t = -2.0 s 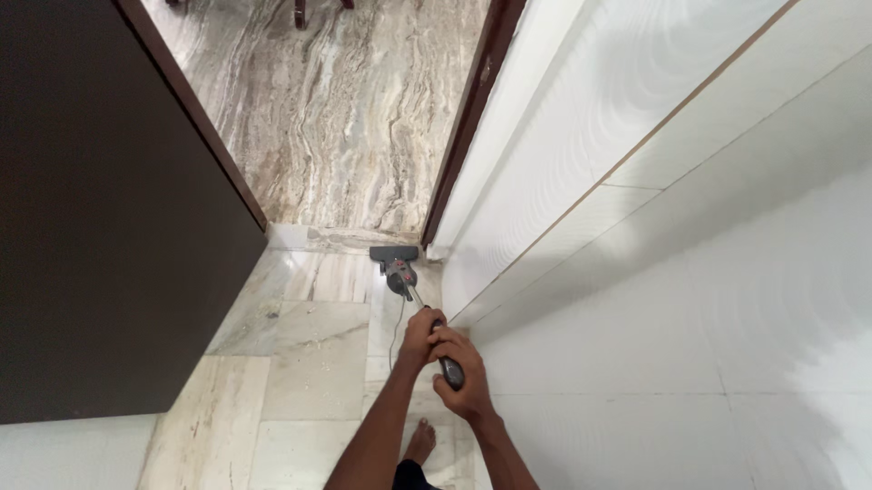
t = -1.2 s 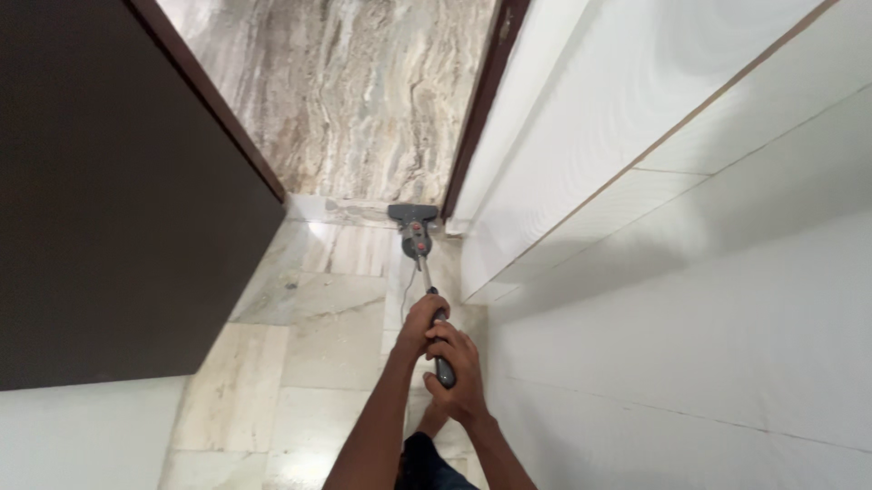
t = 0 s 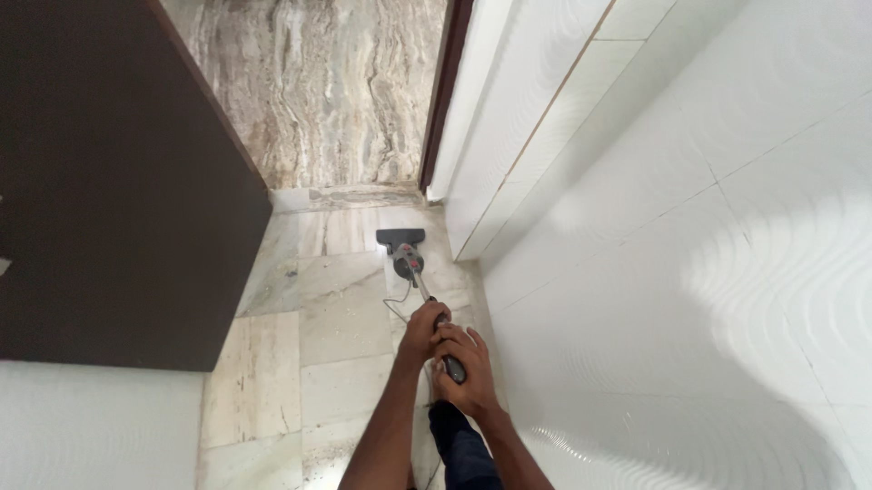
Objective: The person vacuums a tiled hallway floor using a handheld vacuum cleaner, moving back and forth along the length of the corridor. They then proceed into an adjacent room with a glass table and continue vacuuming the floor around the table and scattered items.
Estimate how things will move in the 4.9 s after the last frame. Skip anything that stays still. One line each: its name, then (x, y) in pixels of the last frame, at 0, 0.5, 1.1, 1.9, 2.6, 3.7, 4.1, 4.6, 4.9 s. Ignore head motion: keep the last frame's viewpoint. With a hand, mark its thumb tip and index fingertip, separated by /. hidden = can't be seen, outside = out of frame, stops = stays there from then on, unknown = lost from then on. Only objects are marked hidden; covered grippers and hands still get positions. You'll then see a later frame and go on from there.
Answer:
gray corded stick vacuum cleaner: (410, 263) (414, 331) (429, 442) outside outside outside outside outside outside
left hand: (449, 320)/(445, 315) (449, 376)/(448, 373) (457, 477)/(461, 477) outside outside outside outside outside outside
right hand: (439, 372)/(439, 361) (445, 460)/(444, 446) outside outside outside outside outside outside outside

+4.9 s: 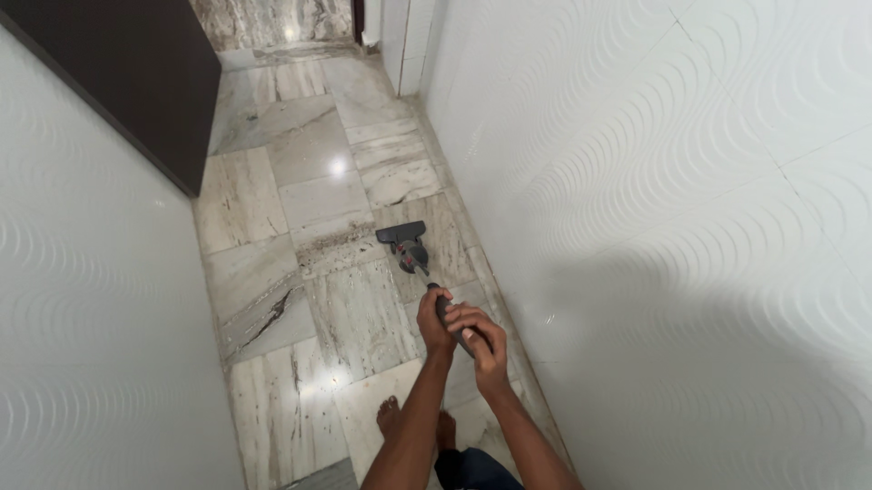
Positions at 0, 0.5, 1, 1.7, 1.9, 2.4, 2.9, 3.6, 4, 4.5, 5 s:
gray corded stick vacuum cleaner: (413, 257) (426, 275) (470, 340) (516, 412) (511, 418) (490, 442) (479, 471) outside outside outside outside
left hand: (435, 291)/(445, 297) (474, 322)/(470, 309) (517, 366)/(505, 359) (561, 437)/(552, 429) (555, 445)/(545, 439) (542, 476)/(532, 467) outside outside outside outside outside
right hand: (466, 335)/(452, 331) (502, 353)/(487, 350) (548, 411)/(534, 410) outside outside outside outside outside outside outside outside

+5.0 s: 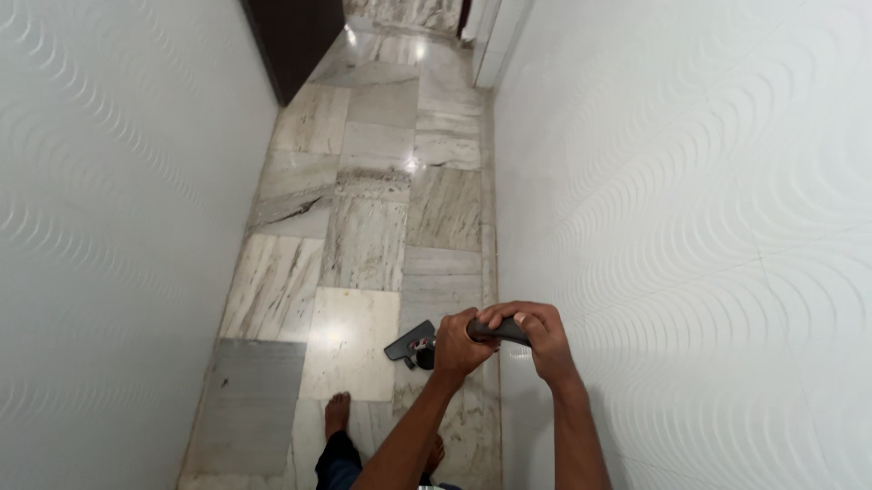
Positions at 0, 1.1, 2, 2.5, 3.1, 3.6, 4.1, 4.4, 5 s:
gray corded stick vacuum cleaner: (426, 354) (440, 357) (420, 332) (391, 305) (348, 259) (327, 233) (324, 223) (334, 207) (353, 190)
left hand: (498, 334)/(482, 330) (520, 359)/(497, 356) (510, 353)/(490, 349) (462, 342)/(447, 333) (404, 303)/(392, 286) (360, 264)/(357, 267) (364, 254)/(359, 256) (369, 252)/(366, 251) (377, 240)/(375, 241)
right hand: (518, 316)/(495, 327) (549, 362)/(522, 366) (547, 361)/(520, 364) (482, 347)/(453, 347) (398, 303)/(381, 319) (304, 290)/(319, 282) (322, 275)/(326, 273) (325, 272)/(330, 267) (339, 253)/(344, 248)

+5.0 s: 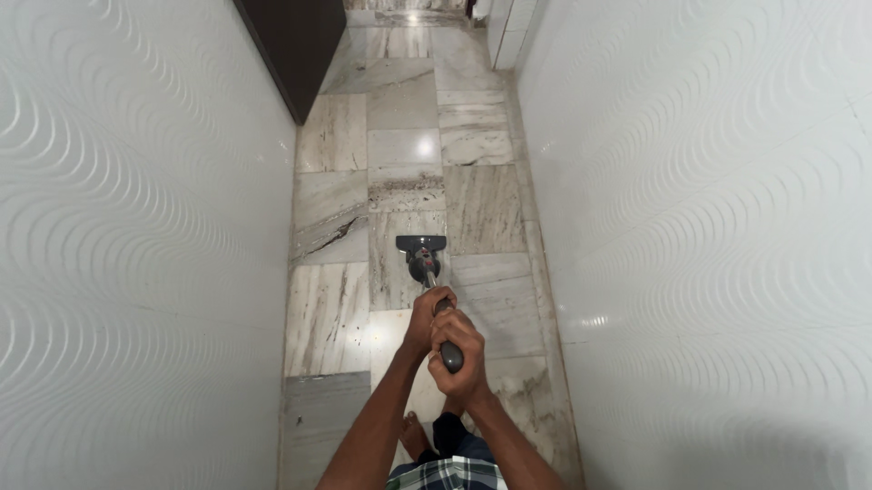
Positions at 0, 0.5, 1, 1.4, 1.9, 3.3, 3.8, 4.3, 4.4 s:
gray corded stick vacuum cleaner: (425, 265) (443, 243) (424, 200) (414, 178) (441, 150) (420, 51) (406, 35) (405, 23) (408, 18)
left hand: (453, 307)/(449, 306) (467, 290)/(461, 286) (455, 256)/(451, 253) (456, 230)/(449, 225) (477, 196)/(469, 193) (448, 104)/(445, 103) (434, 85)/(430, 87) (438, 71)/(432, 70) (441, 68)/(435, 66)
right hand: (437, 357)/(442, 351) (457, 326)/(462, 318) (442, 287)/(443, 280) (441, 253)/(441, 247) (469, 210)/(471, 205) (436, 91)/(437, 86) (414, 72)/(416, 66) (422, 60)/(422, 55) (426, 54)/(427, 50)

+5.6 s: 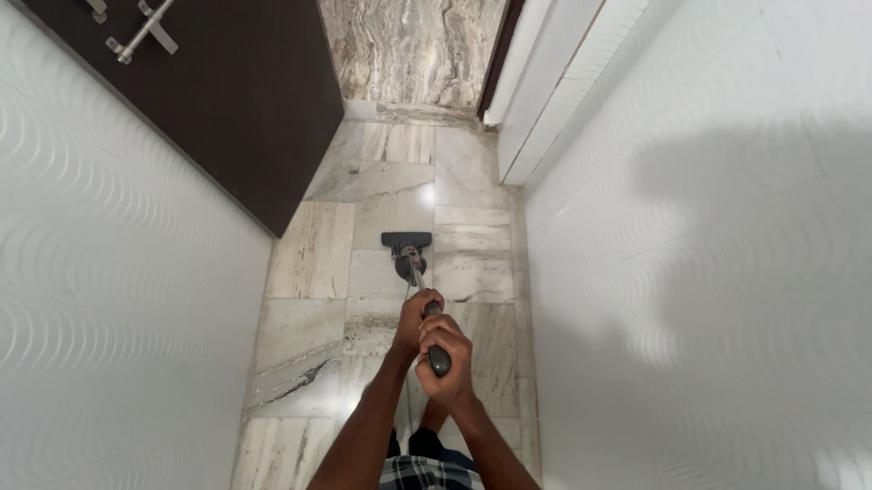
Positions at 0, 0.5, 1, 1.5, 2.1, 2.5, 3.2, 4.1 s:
gray corded stick vacuum cleaner: (411, 265) (389, 205) (381, 160) (407, 127) (421, 80) (423, 59) (408, 13) outside
left hand: (440, 311)/(437, 309) (423, 254)/(418, 256) (415, 214)/(409, 212) (437, 171)/(434, 173) (449, 128)/(446, 127) (452, 104)/(449, 113) (432, 65)/(430, 69) (425, 41)/(423, 49)
right hand: (426, 360)/(428, 352) (402, 286)/(404, 280) (390, 231)/(391, 225) (422, 185)/(423, 177) (441, 126)/(442, 118) (445, 106)/(446, 98) (416, 62)/(417, 55) (411, 35)/(412, 29)

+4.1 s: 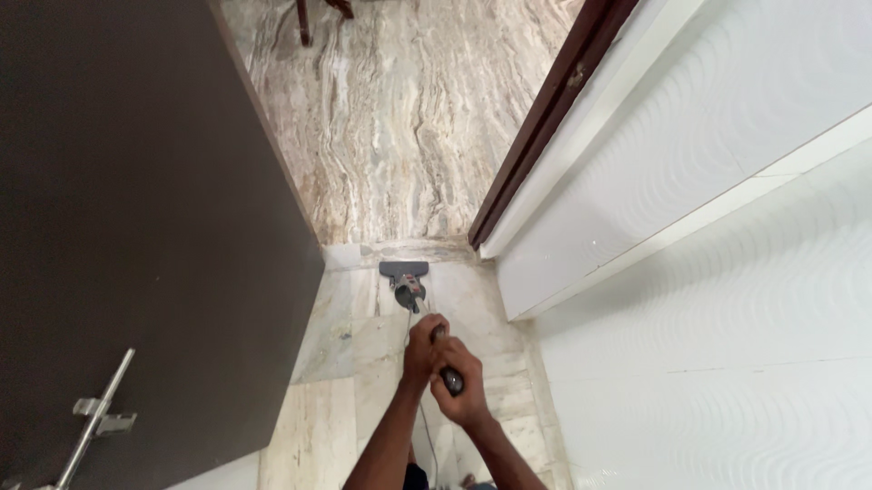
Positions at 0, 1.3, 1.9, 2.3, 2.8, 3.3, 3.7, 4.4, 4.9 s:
gray corded stick vacuum cleaner: (410, 293) (453, 436) outside outside outside outside outside outside outside
left hand: (444, 326)/(441, 331) (473, 440)/(475, 446) outside outside outside outside outside outside outside
right hand: (438, 377)/(439, 373) outside outside outside outside outside outside outside outside

